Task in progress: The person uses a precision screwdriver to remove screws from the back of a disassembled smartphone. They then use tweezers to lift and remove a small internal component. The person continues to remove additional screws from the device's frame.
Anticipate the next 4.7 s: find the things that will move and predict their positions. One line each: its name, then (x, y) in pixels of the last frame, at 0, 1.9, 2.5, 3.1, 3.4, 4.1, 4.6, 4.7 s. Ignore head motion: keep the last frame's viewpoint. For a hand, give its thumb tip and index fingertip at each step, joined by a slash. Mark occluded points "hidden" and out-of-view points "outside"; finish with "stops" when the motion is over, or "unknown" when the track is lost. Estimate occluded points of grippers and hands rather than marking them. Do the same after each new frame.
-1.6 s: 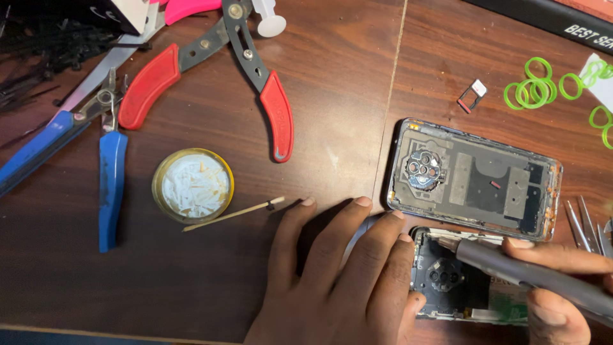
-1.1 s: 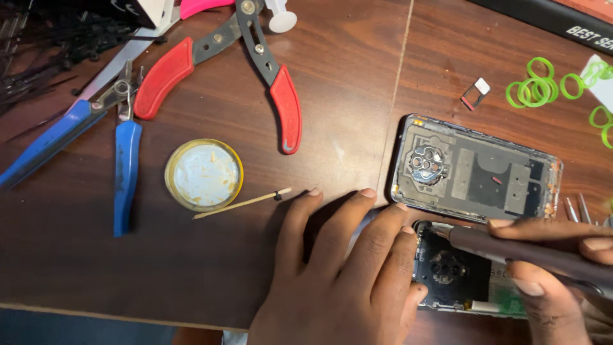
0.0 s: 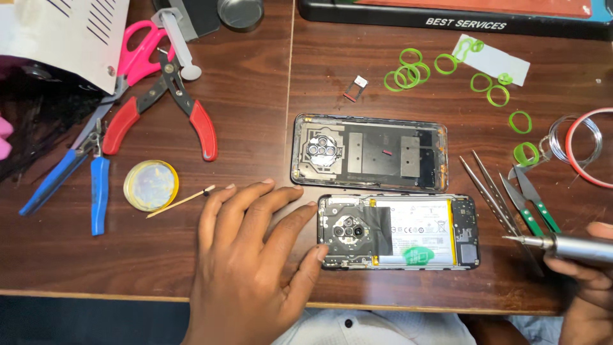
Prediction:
opened smartphone with exposed battery: (397, 232) (398, 239) (404, 237) (396, 233) (396, 235) (420, 236) (406, 236) (406, 236)
silver precision screwdriver: (575, 248) (545, 253) (556, 250) (560, 257) (560, 261) (601, 224) outside outside
left hand: (321, 248)/(307, 207) (304, 236)/(310, 216) (386, 288)/(376, 207) (336, 252)/(369, 226) (322, 249)/(335, 235) (416, 218)/(419, 193) (405, 195)/(403, 178) (377, 169)/(372, 156)
right hand: (599, 259)/(581, 244) (550, 260)/(551, 252) (545, 251)/(543, 243) (611, 276)/(570, 266) (606, 272)/(565, 262) (544, 221)/(576, 207) (550, 209)/(582, 195) (558, 212)/(581, 199)

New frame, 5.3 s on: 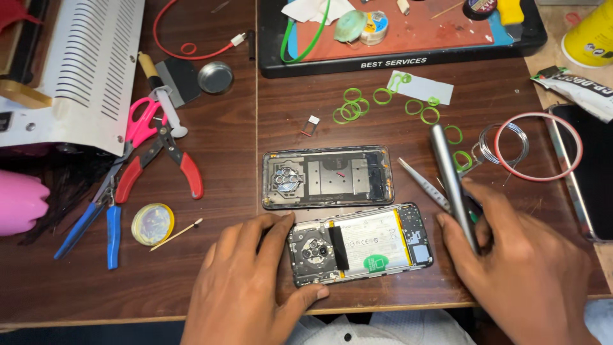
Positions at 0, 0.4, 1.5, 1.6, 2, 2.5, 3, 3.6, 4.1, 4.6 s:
opened smartphone with exposed battery: (359, 244) (364, 241) (357, 230) (374, 247) (354, 239) (356, 247) (348, 253) (357, 269) (379, 294) (382, 293)
silver precision screwdriver: (454, 192) (462, 163) (416, 194) stops
metal tweezers: (433, 192) (433, 192) (433, 192) (433, 192) (433, 192) (433, 192) (433, 192) (433, 192) (429, 172) (471, 159)
left hand: (325, 293)/(283, 217) (329, 283)/(299, 216) (353, 253)/(350, 235) (349, 263)/(358, 229) (330, 268)/(339, 228) (338, 256)/(347, 237) (330, 265)/(341, 245) (330, 293)/(347, 280) (330, 307)/(362, 321) (338, 316)/(363, 330)
right hand: (451, 220)/(473, 188) (453, 195)/(480, 170) (434, 219)/(426, 196) (444, 216)/(438, 192) (461, 207)/(467, 170) (459, 220)/(454, 180) (500, 194)/(484, 144) (457, 175)/(449, 151) (446, 183)/(456, 166) (471, 167)/(484, 151)

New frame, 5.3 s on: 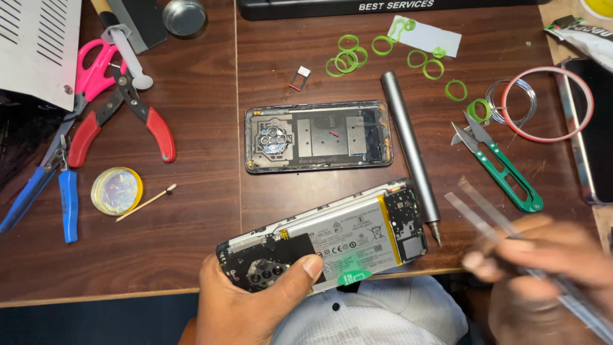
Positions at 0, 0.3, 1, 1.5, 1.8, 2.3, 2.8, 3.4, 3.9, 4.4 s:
opened smartphone with exposed battery: (322, 240) (322, 236) (322, 237) (323, 237) (321, 235) (321, 236) (324, 236) (310, 238) (288, 191) (248, 197)
metal tweezers: (532, 264) (486, 287) (475, 284) (488, 274) (491, 280) (492, 278) (495, 269) (490, 282) (562, 248) (524, 245)
left hand: (309, 267)/(311, 252) (313, 261)/(317, 244) (311, 261)/(317, 245) (309, 261)/(313, 241) (308, 258)/(305, 238) (308, 258)/(310, 238) (309, 255)/(306, 236) (312, 254)/(278, 229) (264, 219)/(265, 172) (240, 228)/(229, 197)
right hand: (491, 276)/(498, 222) (454, 278)/(464, 256) (444, 268)/(447, 250) (454, 253)/(454, 240) (454, 258)/(459, 242) (443, 260)/(448, 245) (452, 256)/(458, 239) (456, 258)/(466, 238) (481, 218)/(497, 202) (390, 217)/(412, 194)

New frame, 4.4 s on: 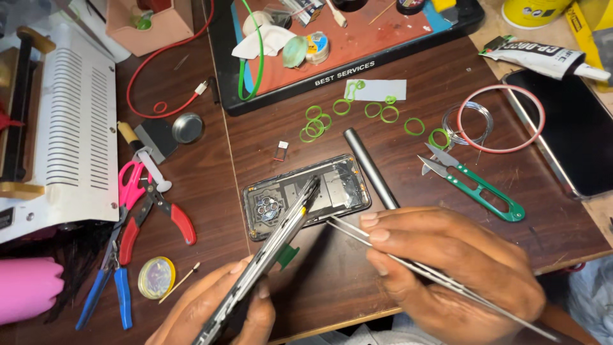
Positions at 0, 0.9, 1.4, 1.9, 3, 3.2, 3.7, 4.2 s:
opened smartphone with exposed battery: (263, 259) (263, 263) (262, 264) (267, 257) (277, 250) (280, 251) (286, 255) (293, 255)
metal tweezers: (441, 278) (418, 224) (398, 196) (396, 195) (446, 250) (441, 232) (441, 214) (446, 203)
left hand: (263, 288)/(247, 263) (260, 289)/(240, 263) (264, 295)/(247, 274) (266, 279)/(254, 262) (275, 273)/(269, 250) (277, 273)/(269, 250) (281, 276)/(277, 258) (283, 276)/(279, 254)
right hand: (380, 256)/(389, 234) (365, 230)/(360, 211) (379, 202)/(360, 203) (383, 199)/(364, 201) (387, 242)/(380, 225) (389, 236)/(383, 222) (398, 235)/(387, 219) (402, 213)/(389, 204)

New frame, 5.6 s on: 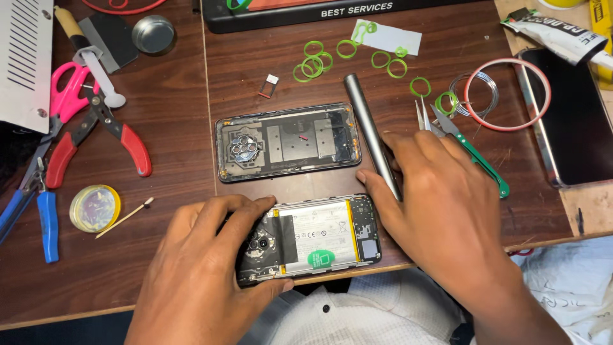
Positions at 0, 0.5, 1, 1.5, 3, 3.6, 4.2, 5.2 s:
opened smartphone with exposed battery: (306, 240) (313, 236) (325, 235) (321, 232) (323, 233) (316, 235) (321, 235) (331, 226)
silver precision screwdriver: (375, 146) (464, 77) (451, 83) (454, 90) (475, 158) (488, 213) (482, 215) (484, 193)
left hand: (280, 285)/(264, 202) (297, 289)/(277, 203) (321, 278)/(285, 199) (299, 225)/(276, 180) (345, 207)/(335, 199) (377, 280)/(371, 235) (366, 263)/(373, 237) (381, 260)/(381, 230)
right hand: (379, 173)/(405, 150) (411, 123)/(411, 110) (387, 118)/(397, 89) (401, 120)/(410, 91) (454, 172)/(469, 136) (453, 223)/(486, 170) (447, 221)/(475, 171) (437, 209)/(443, 181)

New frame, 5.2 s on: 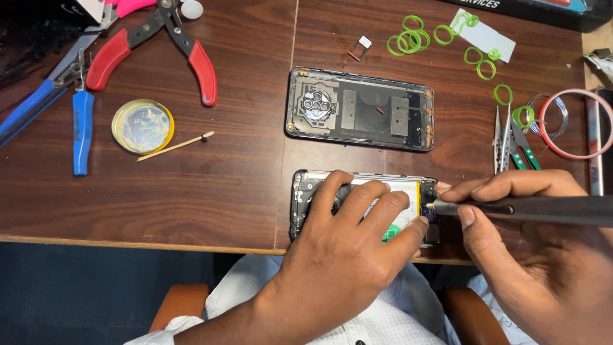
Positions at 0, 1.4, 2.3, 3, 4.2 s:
silver precision screwdriver: (532, 209) (542, 249) (497, 208) (496, 214) (461, 120)
phone back cover: (359, 109) (359, 109) (359, 109) (360, 108) (371, 131)
left hand: (409, 252)/(414, 223) (415, 231)/(415, 217) (245, 121)/(233, 82) (296, 156)/(271, 69) (267, 126)/(275, 86)
right hand: (472, 215)/(487, 189) (517, 239)/(543, 229) (529, 210)/(532, 192) (504, 214)/(521, 204) (439, 151)/(452, 145)

